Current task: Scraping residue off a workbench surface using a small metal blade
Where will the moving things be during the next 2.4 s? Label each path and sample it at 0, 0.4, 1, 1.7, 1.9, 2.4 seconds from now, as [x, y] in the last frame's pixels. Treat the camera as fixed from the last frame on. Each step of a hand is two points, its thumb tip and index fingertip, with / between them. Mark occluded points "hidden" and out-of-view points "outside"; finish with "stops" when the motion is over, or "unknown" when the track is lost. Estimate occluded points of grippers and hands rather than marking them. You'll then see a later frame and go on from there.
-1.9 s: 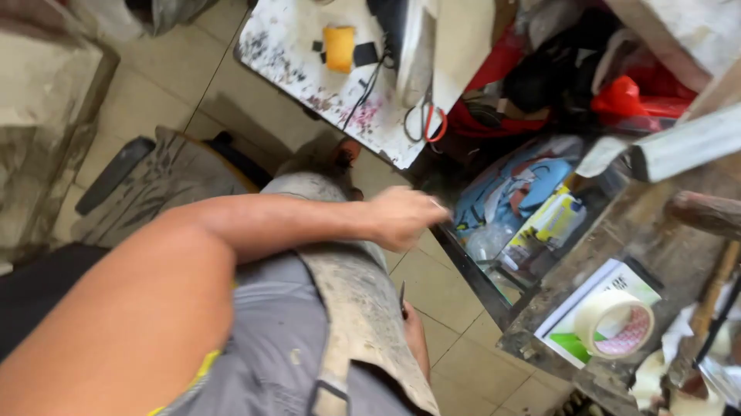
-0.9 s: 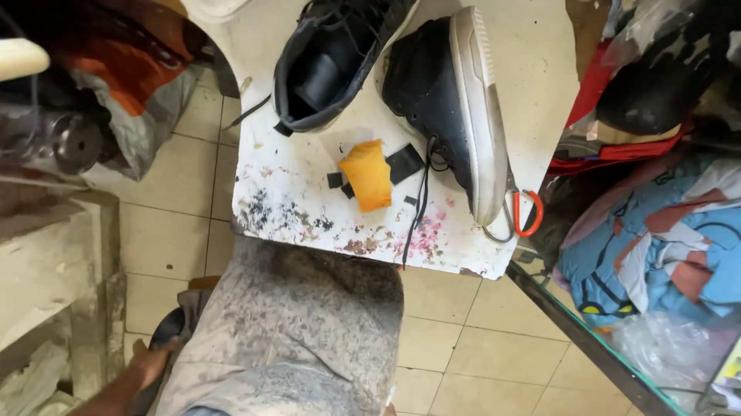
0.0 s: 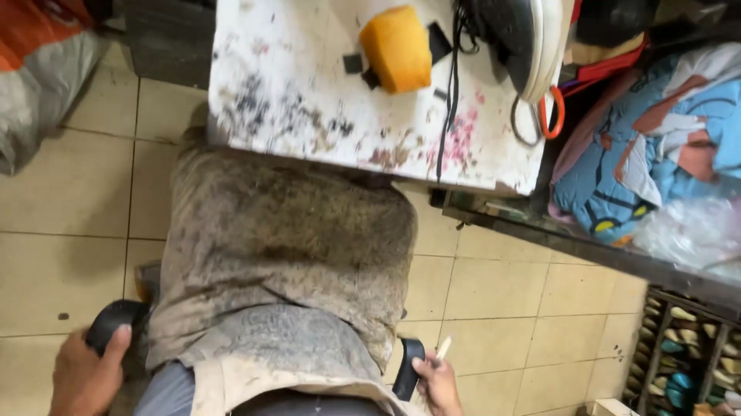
small metal knife with pale handle: [441, 352] [460, 298] [437, 270] [411, 276] [418, 244] [385, 176]
yellow-orange sponge-like piece: [397, 49] [397, 49] [428, 5] [397, 28] stops
small black square patch: [353, 64] [353, 64] [353, 64] [353, 64] [352, 153] [351, 152]
chair with black armrests: [116, 324] [409, 357] stops
left hand: [125, 317]/[97, 342] [296, 167]/[288, 128] [390, 17]/outside [338, 115]/[341, 76] [363, 134]/[353, 64] [370, 140]/[352, 52]
right hand: [414, 362]/[417, 355] [436, 316]/[462, 298] [423, 285]/[430, 260] [422, 293]/[408, 269] [430, 268]/[425, 240] [400, 192]/[403, 184]

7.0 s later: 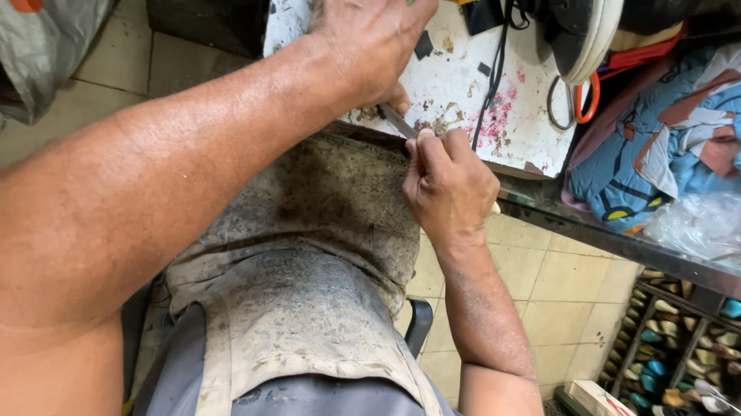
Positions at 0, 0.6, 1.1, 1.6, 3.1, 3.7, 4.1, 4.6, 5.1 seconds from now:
small metal knife with pale handle: [403, 126] [402, 129] [403, 130] [416, 136] [406, 125] [409, 126] [407, 126] [429, 133] [407, 125]
right hand: [412, 139]/[425, 144] [412, 143]/[429, 153] [418, 151]/[434, 163] [430, 154]/[439, 161] [418, 137]/[438, 155] [420, 138]/[435, 146] [422, 133]/[434, 139] [442, 146]/[452, 156] [415, 141]/[433, 151]

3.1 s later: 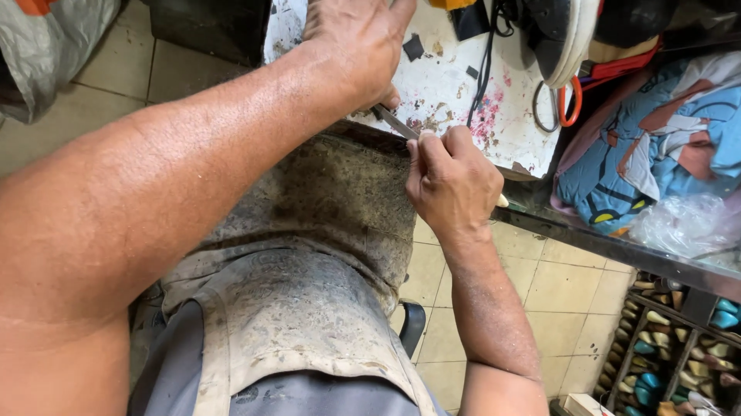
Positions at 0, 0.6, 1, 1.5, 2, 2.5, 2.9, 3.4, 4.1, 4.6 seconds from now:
small metal knife with pale handle: [401, 127] [403, 128] [402, 128] [422, 136] [402, 128] stops
left hand: [398, 110]/[394, 7] [402, 119]/[408, 27] [403, 116]/[405, 31] [402, 114]/[403, 35] [401, 114]/[402, 32] [402, 116]/[408, 35] [398, 114]/[409, 38] [397, 111]/[411, 40] [402, 110]/[402, 27] [401, 108]/[401, 30]
right hand: [412, 138]/[431, 155] [414, 139]/[428, 147] [416, 134]/[427, 140] [435, 148]/[445, 157] [410, 143]/[426, 153] [407, 142]/[424, 156] [406, 143]/[424, 161] [406, 144]/[424, 158] [409, 141]/[422, 150] [407, 139]/[422, 152]

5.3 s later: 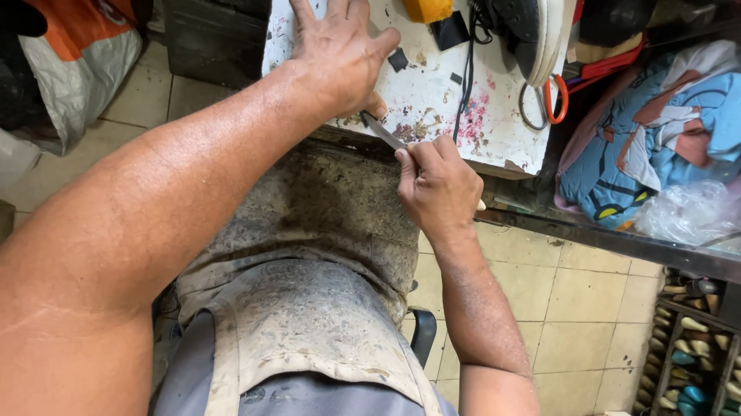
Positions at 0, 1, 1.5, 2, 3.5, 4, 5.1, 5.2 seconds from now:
small metal knife with pale handle: [388, 135] [384, 134] [396, 141] [402, 131] [387, 127] [386, 126] [403, 144] [408, 146]
left hand: [388, 115]/[384, 44] [386, 119]/[386, 46] [375, 104]/[368, 69] [381, 100]/[367, 39] [388, 117]/[386, 43] [387, 118]/[385, 54] [388, 116]/[393, 47] [390, 114]/[391, 46]
right hand: [399, 150]/[414, 159] [393, 153]/[411, 169] [409, 156]/[422, 166] [415, 142]/[432, 151] [395, 140]/[413, 158] [395, 136]/[410, 150] [412, 152]/[427, 160] [416, 153]/[431, 163]

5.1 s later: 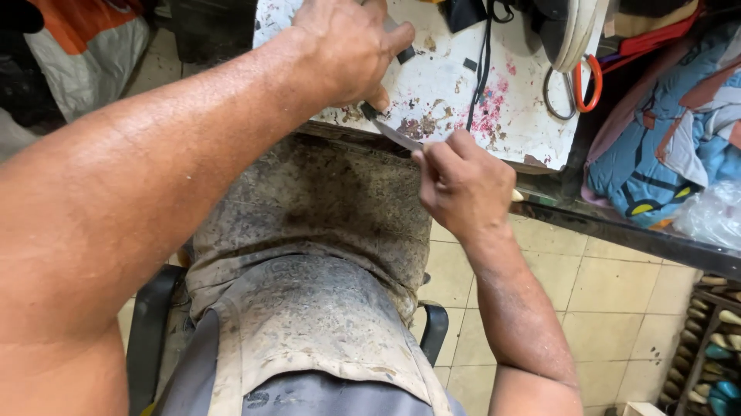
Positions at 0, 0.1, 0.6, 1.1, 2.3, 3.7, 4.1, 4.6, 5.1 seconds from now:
small metal knife with pale handle: [404, 140] [409, 141] [386, 122] [383, 124] [388, 135] [390, 117] stops
left hand: [389, 108]/[394, 30] [391, 106]/[392, 29] [392, 105]/[390, 27] [390, 109]/[393, 39] [390, 105]/[389, 30] [385, 95]/[366, 7] [386, 97]/outside [382, 100]/[383, 6] [385, 99]/[384, 14]
right hand: [414, 148]/[431, 157] [419, 149]/[435, 160] [394, 134]/[412, 144] [394, 133]/[411, 150] [402, 143]/[419, 152] [405, 124]/[422, 133] [400, 121]/[419, 134] [396, 124]/[416, 138] [399, 126]/[420, 142]

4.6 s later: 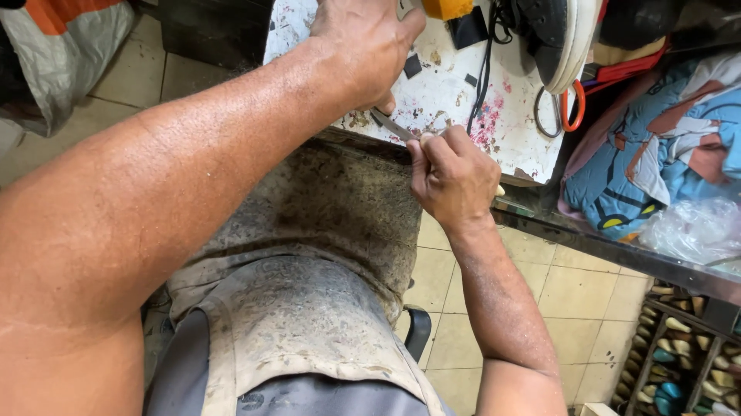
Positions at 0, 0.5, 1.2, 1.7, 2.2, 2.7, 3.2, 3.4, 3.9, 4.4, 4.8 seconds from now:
small metal knife with pale handle: [398, 129] [399, 132] [407, 160] [399, 136] [395, 132] [394, 133] [405, 139] [395, 126] [406, 143] [400, 126] [404, 152]
right hand: [408, 137]/[426, 152] [411, 139]/[430, 156] [418, 163]/[437, 177] [410, 149]/[427, 164] [401, 144]/[422, 165] [399, 143]/[420, 162] [420, 153]/[433, 169] [406, 134]/[422, 148] [420, 151]/[434, 168] [412, 134]/[430, 150] [418, 153]/[435, 168]

